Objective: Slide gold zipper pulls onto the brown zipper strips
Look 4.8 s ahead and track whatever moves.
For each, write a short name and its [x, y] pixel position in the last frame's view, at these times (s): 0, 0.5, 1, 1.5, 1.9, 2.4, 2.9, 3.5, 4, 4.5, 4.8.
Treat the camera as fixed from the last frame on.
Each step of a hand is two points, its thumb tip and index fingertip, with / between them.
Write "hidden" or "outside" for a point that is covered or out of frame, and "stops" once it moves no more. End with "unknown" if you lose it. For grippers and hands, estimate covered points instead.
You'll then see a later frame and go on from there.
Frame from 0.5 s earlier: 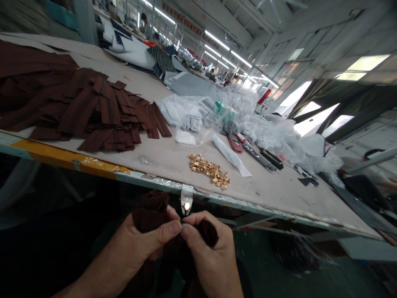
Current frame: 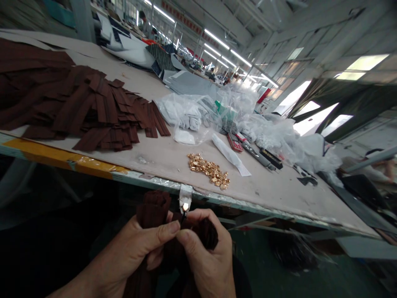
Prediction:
bundle of brown zipper strips: [153, 211] [153, 203] [157, 200] [157, 202] [157, 196] [162, 212] [160, 211] [156, 208] [152, 208] [163, 216] [164, 217]
bundle of brown zipper strips with gold pulls: [207, 233] [207, 221] [205, 215] [211, 212] [206, 195] [214, 203] [217, 186] [214, 231] [202, 242] [200, 245] [188, 246]
left hand: [179, 222]/[172, 229] [181, 214]/[171, 228] [186, 211]/[177, 224] [184, 203]/[173, 219] [185, 196]/[176, 215] [192, 228]/[182, 228] [187, 218]/[177, 231] [180, 210]/[179, 228] [180, 213]/[174, 221] [185, 230]/[178, 224] [183, 240]/[177, 234]
right hand: [183, 228]/[186, 226] [193, 215]/[196, 228] [190, 210]/[192, 223] [193, 202]/[193, 217] [197, 183]/[196, 194] [195, 192]/[199, 204] [211, 181]/[211, 179] [193, 214]/[191, 217] [188, 227]/[178, 222] [174, 236]/[173, 217] [162, 240]/[167, 234]

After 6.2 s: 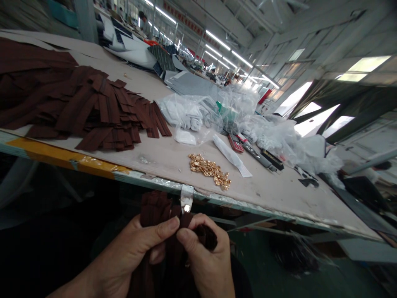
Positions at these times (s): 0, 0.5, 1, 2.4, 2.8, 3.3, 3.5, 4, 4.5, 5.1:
bundle of brown zipper strips: [154, 211] [154, 204] [158, 203] [158, 200] [162, 200] [165, 210] [166, 211] [161, 208] [161, 212] [157, 209]
bundle of brown zipper strips with gold pulls: [207, 238] [212, 225] [208, 220] [208, 207] [203, 190] [204, 204] [237, 207] [226, 189] [211, 246] [203, 250]
left hand: [179, 220]/[169, 237] [180, 216]/[169, 231] [184, 214]/[175, 225] [183, 200]/[174, 221] [185, 201]/[176, 223] [196, 220]/[188, 226] [191, 216]/[181, 241] [186, 213]/[179, 233] [183, 217]/[177, 234] [183, 220]/[179, 220]
right hand: [182, 230]/[188, 237] [195, 216]/[199, 232] [191, 213]/[194, 227] [191, 196]/[192, 211] [196, 182]/[197, 192] [190, 194]/[192, 211] [214, 197]/[221, 208] [222, 185]/[223, 191] [179, 231]/[182, 239] [186, 227]/[179, 219]

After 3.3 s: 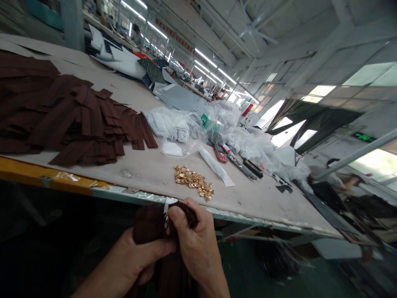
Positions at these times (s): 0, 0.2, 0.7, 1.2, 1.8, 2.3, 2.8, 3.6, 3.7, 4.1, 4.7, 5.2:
bundle of brown zipper strips: [148, 225] [149, 226] [144, 224] [144, 228] [140, 225] [137, 224] [145, 233] [138, 237] [138, 239] [141, 246] [137, 235] [137, 220]
bundle of brown zipper strips with gold pulls: [187, 217] [219, 217] [210, 200] [193, 258] [185, 264] [182, 255] [189, 238] [195, 248] [194, 247] [194, 250] [194, 253] [191, 234]
gold zipper pull: hidden hidden hidden hidden [167, 233] [166, 227] [167, 218] [170, 221] stops
left hand: [180, 233]/[172, 240] [174, 230]/[164, 257] [170, 227]/[162, 248] [167, 231]/[160, 250] [167, 234]/[162, 235] [168, 229]/[155, 247] [170, 242]/[167, 238] [165, 245]/[157, 248] [166, 246]/[157, 246] [165, 244]/[162, 247] [166, 241]/[159, 245] [166, 228]/[157, 246]
right hand: [173, 208]/[176, 225] [198, 209]/[204, 219] [206, 196]/[207, 202] [162, 246]/[165, 255] [169, 242]/[162, 234] [171, 236]/[164, 224] [167, 230]/[164, 223] [169, 255]/[173, 237] [167, 251]/[172, 240] [171, 243]/[168, 247] [170, 248]/[170, 246] [178, 230]/[175, 248]

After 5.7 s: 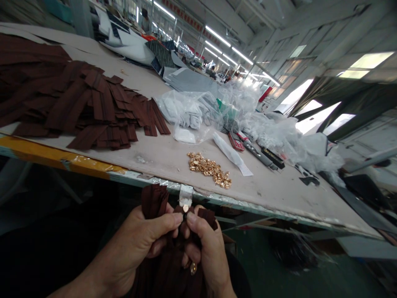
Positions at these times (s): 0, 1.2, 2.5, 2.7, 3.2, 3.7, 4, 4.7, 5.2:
bundle of brown zipper strips: [154, 204] [155, 200] [159, 214] [156, 217] [158, 214] [160, 218] [163, 235] [151, 218] [154, 216]
bundle of brown zipper strips with gold pulls: [207, 219] [208, 187] [224, 223] [213, 243] [204, 253] [203, 221] [206, 244] [207, 242] [204, 239]
gold zipper pull: hidden hidden hidden hidden [184, 220] [184, 209] stops
left hand: [184, 215]/[173, 225] [183, 199]/[174, 217] [187, 218]/[183, 235] [186, 221]/[181, 235] [183, 220]/[179, 239] [184, 236]/[180, 238] [182, 274]/[175, 267] [178, 224]/[173, 233] [180, 223]/[172, 237]
right hand: [190, 214]/[189, 232] [198, 179]/[199, 192] [204, 213]/[200, 217] [188, 231]/[183, 237] [187, 232]/[179, 223] [188, 212]/[184, 208] [171, 248]/[176, 239] [184, 230]/[182, 236] [183, 233]/[187, 231]

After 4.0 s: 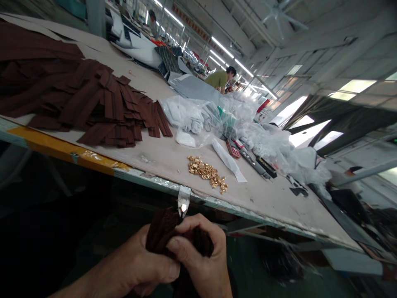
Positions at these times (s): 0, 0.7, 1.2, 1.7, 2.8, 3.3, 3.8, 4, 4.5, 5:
bundle of brown zipper strips: [163, 231] [152, 214] [155, 213] [155, 202] [158, 203] [161, 195] [161, 213] [158, 211] [158, 210] [154, 213]
bundle of brown zipper strips with gold pulls: [202, 242] [202, 240] [201, 238] [204, 222] [209, 215] [210, 184] [227, 207] [230, 198] [224, 195] [204, 224]
left hand: [179, 268]/[172, 262] [177, 222]/[170, 231] [179, 221]/[170, 235] [181, 213]/[170, 229] [184, 203]/[173, 224] [185, 197]/[174, 217] [186, 223]/[175, 236] [182, 220]/[172, 234] [183, 219]/[174, 231] [175, 230]/[170, 234]
right hand: [169, 243]/[174, 236] [182, 228]/[179, 234] [181, 230]/[184, 229] [190, 216]/[189, 231] [192, 202]/[191, 217] [201, 177]/[202, 189] [207, 198]/[210, 201] [219, 187]/[217, 191] [213, 188]/[215, 198] [188, 210]/[184, 210]

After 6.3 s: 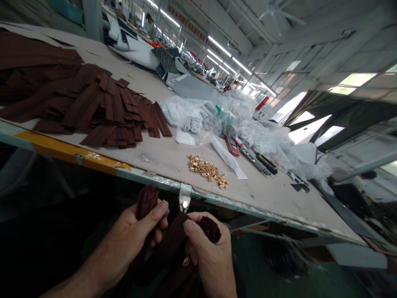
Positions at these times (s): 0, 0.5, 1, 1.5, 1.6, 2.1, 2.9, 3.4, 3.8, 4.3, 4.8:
bundle of brown zipper strips: [147, 204] [155, 207] [156, 201] [159, 197] [160, 196] [161, 194] [164, 194] [161, 206] [160, 206] [162, 210] [157, 204]
bundle of brown zipper strips with gold pulls: [210, 230] [200, 254] [207, 223] [205, 215] [205, 214] [206, 214] [212, 180] [230, 198] [212, 182] [208, 234] [195, 244]
gold zipper pull: hidden hidden hidden hidden hidden hidden hidden hidden hidden [183, 219] [182, 210]
left hand: [170, 206]/[167, 223] [178, 215]/[169, 230] [180, 209]/[173, 226] [185, 210]/[174, 227] [186, 210]/[175, 226] [188, 204]/[178, 218] [189, 197]/[180, 211] [185, 213]/[177, 230] [183, 211]/[175, 221] [183, 217]/[179, 230] [182, 209]/[177, 213]
right hand: [187, 219]/[185, 224] [183, 237]/[177, 235] [194, 215]/[186, 232] [189, 213]/[189, 227] [189, 212]/[188, 226] [191, 206]/[189, 221] [200, 171]/[200, 182] [213, 187]/[213, 191] [208, 177]/[207, 180] [186, 224]/[183, 231] [187, 224]/[179, 208]

